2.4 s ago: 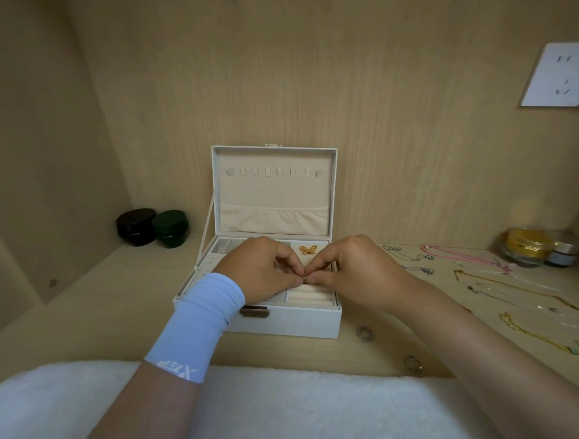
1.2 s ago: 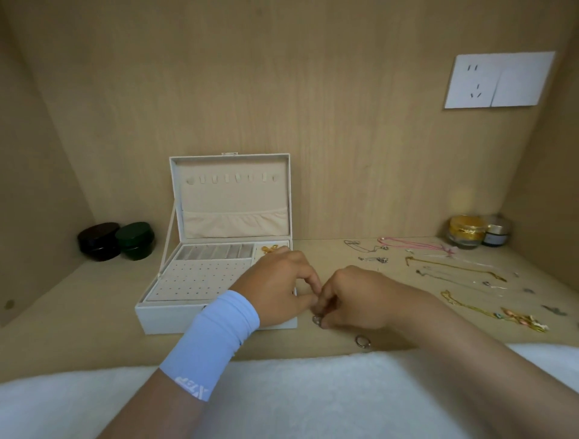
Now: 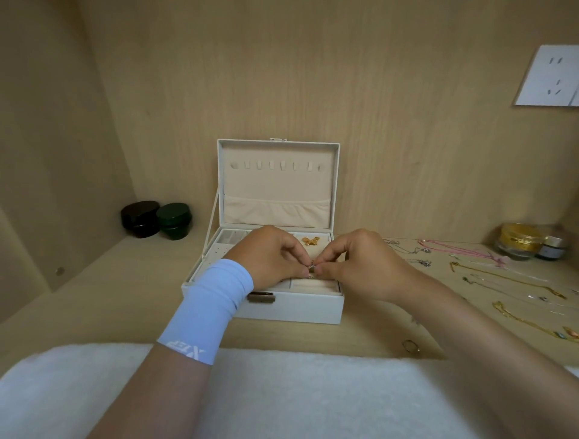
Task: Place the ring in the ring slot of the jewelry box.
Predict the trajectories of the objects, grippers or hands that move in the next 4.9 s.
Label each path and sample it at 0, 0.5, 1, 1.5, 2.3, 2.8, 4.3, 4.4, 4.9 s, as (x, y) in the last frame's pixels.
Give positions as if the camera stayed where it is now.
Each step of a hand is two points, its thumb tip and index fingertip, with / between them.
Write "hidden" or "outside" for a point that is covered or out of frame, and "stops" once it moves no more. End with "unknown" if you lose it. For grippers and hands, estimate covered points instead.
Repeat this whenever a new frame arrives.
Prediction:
thin silver ring: (411, 347) (411, 347) (411, 347) (412, 346) (406, 336) (402, 290) (308, 252) (308, 252) (315, 252)
left hand: (309, 274)/(311, 266) (305, 271)/(314, 265) (322, 263)/(319, 264) (402, 321)/(401, 323) (406, 320)/(397, 325) (405, 293)/(403, 295) (307, 253)/(311, 246) (307, 254)/(311, 249) (283, 254)/(283, 240)
right hand: (316, 268)/(314, 270) (313, 274)/(314, 271) (349, 261)/(343, 266) (421, 341)/(415, 343) (424, 344)/(413, 342) (411, 289)/(410, 295) (312, 248)/(307, 248) (311, 249)/(305, 251) (308, 249)/(308, 237)

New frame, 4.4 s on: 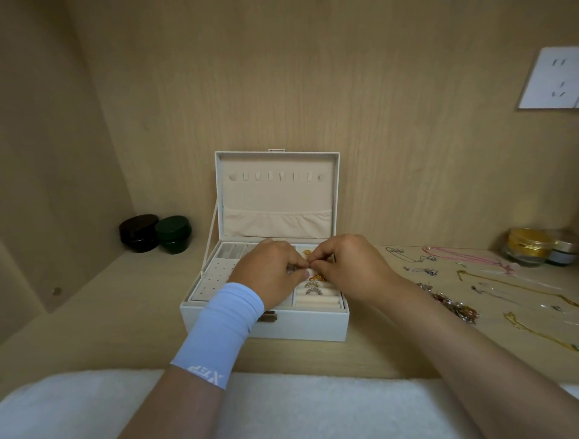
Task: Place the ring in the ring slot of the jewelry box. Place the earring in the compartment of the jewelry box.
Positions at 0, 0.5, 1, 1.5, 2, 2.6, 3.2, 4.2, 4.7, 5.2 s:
thin silver ring: (309, 265) (318, 265) (326, 265) (334, 265) stops
white jewelry box: (272, 252) (272, 252) (281, 251) (297, 247) stops
small silver earring: hidden hidden hidden hidden (435, 335) (431, 284) (420, 261) (312, 234) (305, 249) (312, 250)
left hand: (309, 268)/(313, 263) (284, 270)/(284, 254) (278, 273)/(257, 242) (301, 268)/(283, 229) (419, 316)/(423, 318) (434, 296)/(425, 280) (413, 253)/(420, 255) (310, 238)/(308, 236) (299, 246)/(305, 242) (377, 244)/(377, 247)
right hand: (313, 262)/(307, 264) (310, 264)/(310, 251) (301, 316)/(321, 251) (397, 253)/(389, 239) (436, 342)/(430, 328) (429, 276)/(423, 281) (425, 256)/(409, 261) (312, 228)/(313, 224) (309, 242)/(303, 238) (400, 273)/(393, 271)

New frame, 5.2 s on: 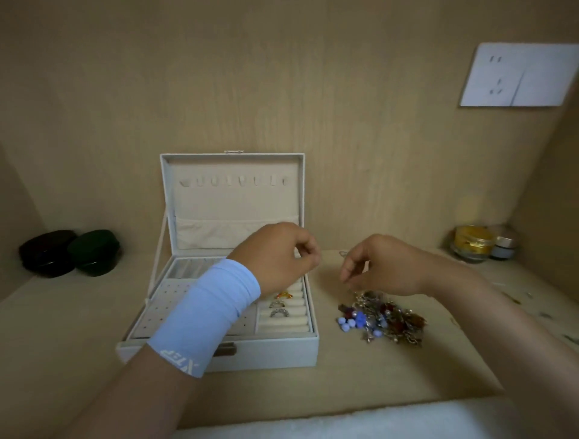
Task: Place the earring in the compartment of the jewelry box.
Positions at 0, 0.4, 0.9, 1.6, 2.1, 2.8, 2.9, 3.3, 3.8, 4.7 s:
blue beaded earring: (364, 322) (364, 322) (365, 322) (373, 285) (373, 288) (349, 261) (344, 256) (344, 251) (280, 243) (211, 243)
blue beaded earring: (346, 323) (346, 323) (346, 323) (346, 323) (346, 323) (342, 325) (342, 326) (361, 280) (347, 256) (235, 269)
left hand: (320, 257)/(321, 260) (366, 325)/(350, 308) (348, 302)/(349, 304) (342, 299)/(350, 301) (383, 290)/(368, 269) (360, 255)/(352, 270) (354, 249)/(347, 269) (345, 238)/(347, 254) (276, 227)/(290, 238) (209, 228)/(215, 232)
right hand: (347, 285)/(340, 284) (368, 323)/(361, 313) (366, 325)/(366, 315) (370, 268)/(373, 274) (364, 277)/(362, 283) (351, 328)/(338, 314) (348, 334)/(336, 323) (361, 257)/(355, 270) (356, 261)/(328, 255) (234, 264)/(240, 264)

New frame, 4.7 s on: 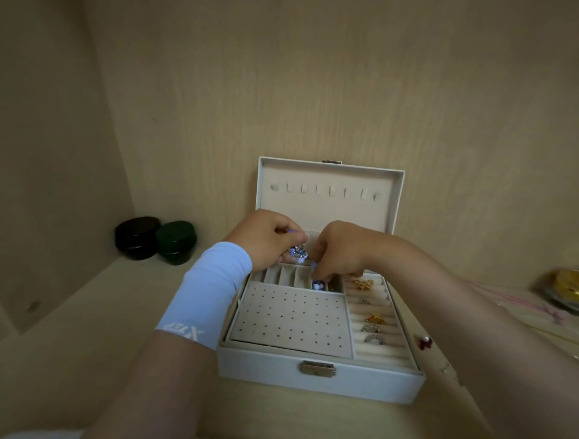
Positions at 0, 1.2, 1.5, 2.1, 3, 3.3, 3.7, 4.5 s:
blue beaded earring: (298, 251) (324, 268) (321, 281) stops
red bow pearl earring: (425, 342) (425, 342) (425, 342) (425, 342) (425, 342) (425, 342) (425, 342) (462, 313)
left hand: (300, 236)/(305, 241) (317, 279)/(322, 281) (301, 257)/(308, 262) (319, 277)/(322, 275) (311, 262)/(315, 264) (324, 275)/(322, 275) (443, 294)/(446, 294) (465, 314)/(469, 315)
right hand: (319, 276)/(324, 277) (335, 254)/(329, 262) (313, 269)/(320, 274) (324, 278)/(317, 274) (318, 271)/(317, 273) (345, 253)/(342, 256) (478, 308)/(474, 306) (491, 340)/(484, 326)

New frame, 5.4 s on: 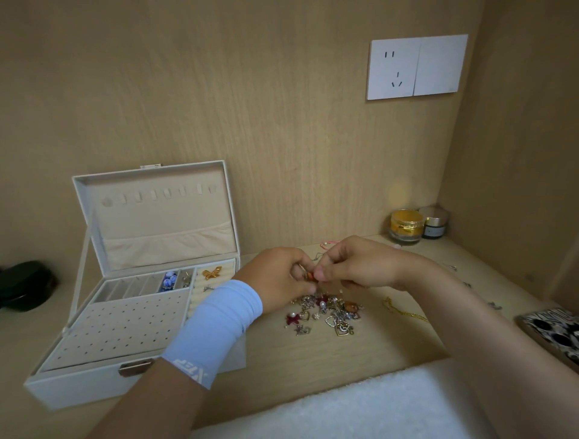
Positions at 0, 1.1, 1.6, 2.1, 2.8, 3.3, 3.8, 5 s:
amber red earring: (310, 275) (306, 256) (274, 251) (153, 240) (112, 247) (137, 243) (156, 266) (155, 281)
amber red earring: (350, 308) (348, 311) (308, 278) (177, 244) (153, 287) stops
left hand: (318, 289)/(317, 275) (307, 256)/(314, 268) (278, 254)/(278, 263) (150, 240)/(161, 242) (108, 245)/(125, 262) (112, 245)/(130, 264) (134, 280)/(152, 287) (148, 274)/(156, 266)
right hand: (313, 276)/(317, 283) (345, 314)/(340, 303) (315, 277)/(306, 280) (200, 242)/(182, 242) (134, 270)/(132, 263) (134, 252)/(134, 252) (151, 270)/(151, 271) (166, 255)/(158, 259)

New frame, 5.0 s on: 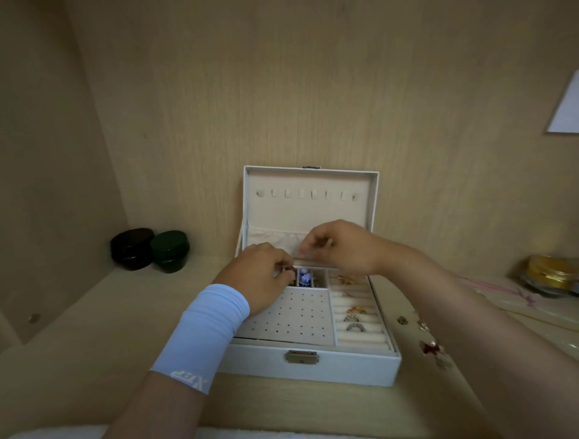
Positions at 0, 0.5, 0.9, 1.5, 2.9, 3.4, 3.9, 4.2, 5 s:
red bow pearl earring: (432, 348) (432, 348) (435, 336) (463, 337) (471, 339) (471, 339) hidden hidden hidden
gold heart earring: (495, 375) (495, 375) (495, 375) (495, 375) (476, 290) (460, 283) (328, 244) (277, 255) (276, 275)
left hand: (294, 266)/(296, 261) (428, 299)/(427, 298) (395, 345)/(390, 332) (434, 339)/(429, 334) (474, 290)/(467, 292) (448, 274)/(449, 284) (319, 249)/(318, 255) (270, 262)/(270, 267) (269, 269)/(278, 270)
right hand: (310, 252)/(301, 254) (442, 324)/(435, 319) (437, 333)/(434, 333) (474, 339)/(466, 331) (475, 311)/(464, 305) (466, 302)/(449, 291) (328, 243)/(320, 235) (278, 254)/(279, 251) (275, 269)/(274, 277)

